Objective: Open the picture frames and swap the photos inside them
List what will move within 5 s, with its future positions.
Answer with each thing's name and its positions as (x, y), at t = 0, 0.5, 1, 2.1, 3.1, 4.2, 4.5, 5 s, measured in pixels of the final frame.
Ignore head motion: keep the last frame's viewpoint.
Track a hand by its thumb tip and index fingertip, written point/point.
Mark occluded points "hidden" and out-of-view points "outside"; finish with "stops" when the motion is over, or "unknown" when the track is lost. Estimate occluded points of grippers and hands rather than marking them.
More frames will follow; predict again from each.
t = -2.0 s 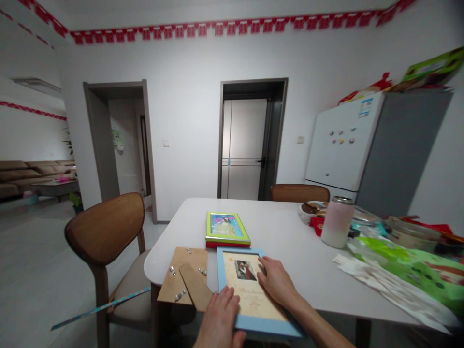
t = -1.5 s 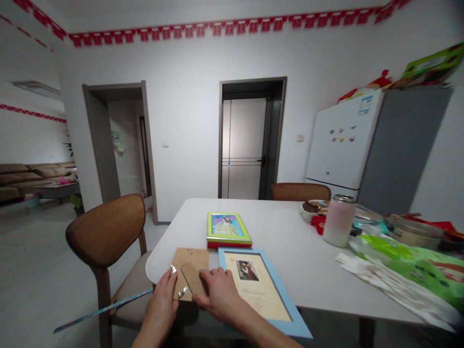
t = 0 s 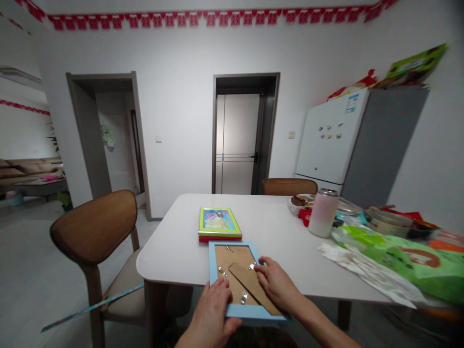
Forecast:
light blue picture frame: (239, 277) (240, 278) (239, 279) (235, 281) (238, 277) (275, 256) (289, 255) (281, 254)
left hand: (238, 328)/(236, 301) (237, 326)/(233, 293) (238, 326)/(233, 292) (237, 329)/(233, 293) (236, 326)/(233, 293) (279, 281)/(255, 248) (273, 276)/(266, 260) (264, 273)/(257, 260)
right hand: (259, 272)/(253, 271) (263, 273)/(254, 274) (262, 272)/(254, 276) (229, 250)/(229, 253) (255, 311)/(244, 314) (284, 273)/(274, 257) (312, 256)/(310, 250) (299, 250)/(297, 248)

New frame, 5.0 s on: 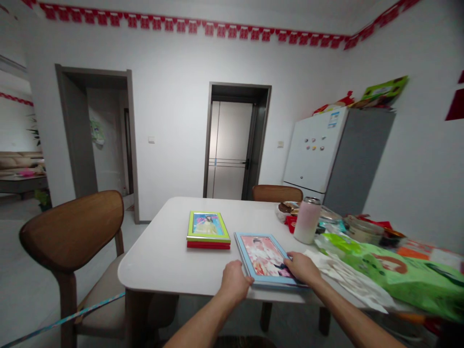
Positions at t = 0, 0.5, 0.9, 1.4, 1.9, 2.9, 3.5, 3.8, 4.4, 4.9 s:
lime green picture frame: (207, 226) (206, 226) (204, 250) (212, 276) (208, 287) stops
brown backing board with stand: hidden hidden hidden (210, 275) (208, 285) (204, 287) (204, 287) (204, 287) (204, 287) (206, 282)
photo of woman in yellow dress: (207, 225) (206, 226) (205, 247) hidden hidden hidden hidden hidden hidden hidden
left hand: (250, 278)/(244, 265) (200, 243)/(200, 243) (193, 255)/(192, 249) (216, 313)/(225, 291) (225, 330)/(232, 315) (185, 291)/(186, 269) (184, 290)/(186, 268) stops
right hand: (284, 255)/(282, 253) (214, 245)/(212, 241) (205, 262)/(205, 246) (242, 257)/(230, 247) (234, 283)/(228, 275) (204, 256)/(203, 257) (197, 266)/(195, 261) (192, 275)/(191, 277) (209, 312)/(205, 312) (210, 292)/(208, 280)

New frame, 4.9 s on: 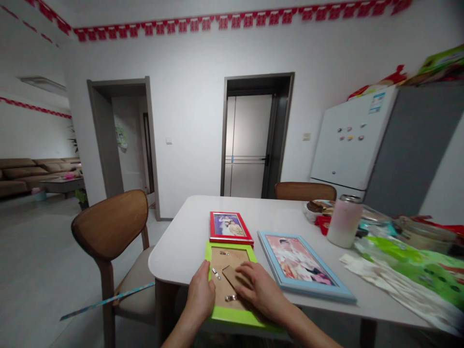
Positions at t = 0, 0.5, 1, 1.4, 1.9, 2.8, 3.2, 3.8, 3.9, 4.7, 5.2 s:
brown backing board with stand: (234, 278) (235, 280) (197, 267) (185, 270) (171, 268) stops
photo of woman in yellow dress: hidden hidden (237, 279) (237, 279) (233, 266) (204, 275) (205, 273) (207, 257) (212, 266) (236, 257) (240, 275)
left hand: (208, 281)/(211, 260) (212, 276)/(212, 262) (183, 256)/(183, 264) (168, 262)/(166, 262) (253, 298)/(248, 265) (181, 287)/(182, 273) (194, 313)/(209, 283) (200, 273)/(209, 262) (204, 285)/(216, 274) (215, 262)/(217, 258) (226, 306)/(223, 280)
right hand: (237, 288)/(233, 276) (245, 286)/(237, 267) (249, 270)/(247, 258) (262, 277)/(258, 258) (254, 261)/(257, 244) (263, 278)/(259, 274) (246, 279)/(242, 266) (228, 273)/(219, 265) (228, 274)/(217, 269) (251, 255)/(246, 249) (251, 261)/(243, 257)

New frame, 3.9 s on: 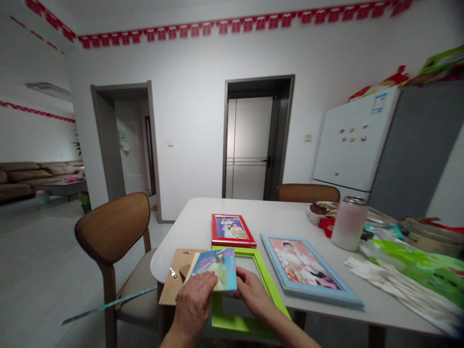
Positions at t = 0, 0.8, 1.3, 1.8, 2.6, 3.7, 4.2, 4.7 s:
brown backing board with stand: (178, 273) (178, 273) (178, 273) (186, 274) (228, 277) (243, 287) (242, 287) (240, 279)
photo of woman in yellow dress: (215, 270) (239, 261) (244, 280) (242, 284) (242, 284) hidden hidden hidden
left hand: (207, 290)/(219, 279) (218, 267)/(220, 262) (230, 311)/(227, 285) (184, 312)/(189, 274) (233, 300)/(243, 285) (241, 341)/(237, 306) stops
right hand: (231, 279)/(221, 273) (255, 260)/(250, 253) (255, 265)/(247, 262) (256, 269)/(255, 268) (259, 291)/(250, 272) (260, 280)/(253, 278) (256, 286)/(259, 286) (248, 320)/(240, 321)

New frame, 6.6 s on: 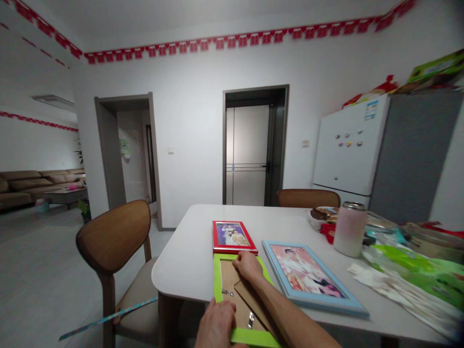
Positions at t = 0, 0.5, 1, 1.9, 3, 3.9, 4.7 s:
lime green picture frame: (243, 297) (243, 296) (250, 298) (309, 265) (306, 272) stops
red picture frame: (233, 236) (233, 236) (233, 236) (233, 236) (231, 255) (240, 300) (240, 299)
purple wedding photo with cream back: (233, 235) (233, 235) (233, 235) (233, 235) (230, 253) hidden hidden
left hand: outside/(238, 315) outside/(240, 315) outside/(264, 316) (295, 286)/(284, 265) unknown
right hand: (236, 261)/(238, 262) (235, 259)/(238, 261) (255, 254)/(252, 259) (331, 263)/(324, 253) (229, 278)/(225, 270) (263, 293)/(255, 278) (252, 286)/(247, 282)

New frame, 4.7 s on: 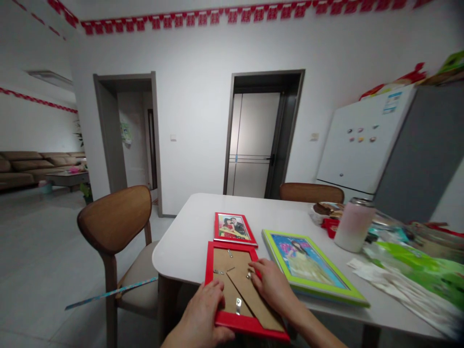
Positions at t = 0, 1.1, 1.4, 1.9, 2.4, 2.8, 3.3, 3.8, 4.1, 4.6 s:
red picture frame: (239, 285) (239, 284) (239, 283) (240, 283) (244, 292) (242, 284) (246, 278) (244, 274) (241, 280) (228, 276)
brown backing board with stand: (239, 282) (239, 282) (239, 282) (238, 278) (209, 258) (188, 266) (182, 268) stops
purple wedding photo with cream back: hidden hidden hidden hidden (236, 266) (236, 266) (245, 271) (239, 249) (211, 249) (221, 259)
left hand: (230, 342)/(226, 290) (231, 337)/(225, 286) (232, 331)/(224, 283) (231, 331)/(228, 289) (193, 259)/(192, 249) (173, 268)/(173, 257) (222, 283)/(218, 261) (233, 273)/(238, 257) (193, 260)/(191, 247) (242, 279)/(227, 253)
right hand: (252, 273)/(246, 269) (226, 254)/(227, 255) (231, 253)/(230, 249) (248, 283)/(241, 267) (232, 261)/(229, 251) (264, 286)/(261, 269) (270, 273)/(272, 256) (262, 268)/(265, 248) (265, 274)/(260, 259) (244, 271)/(244, 254)

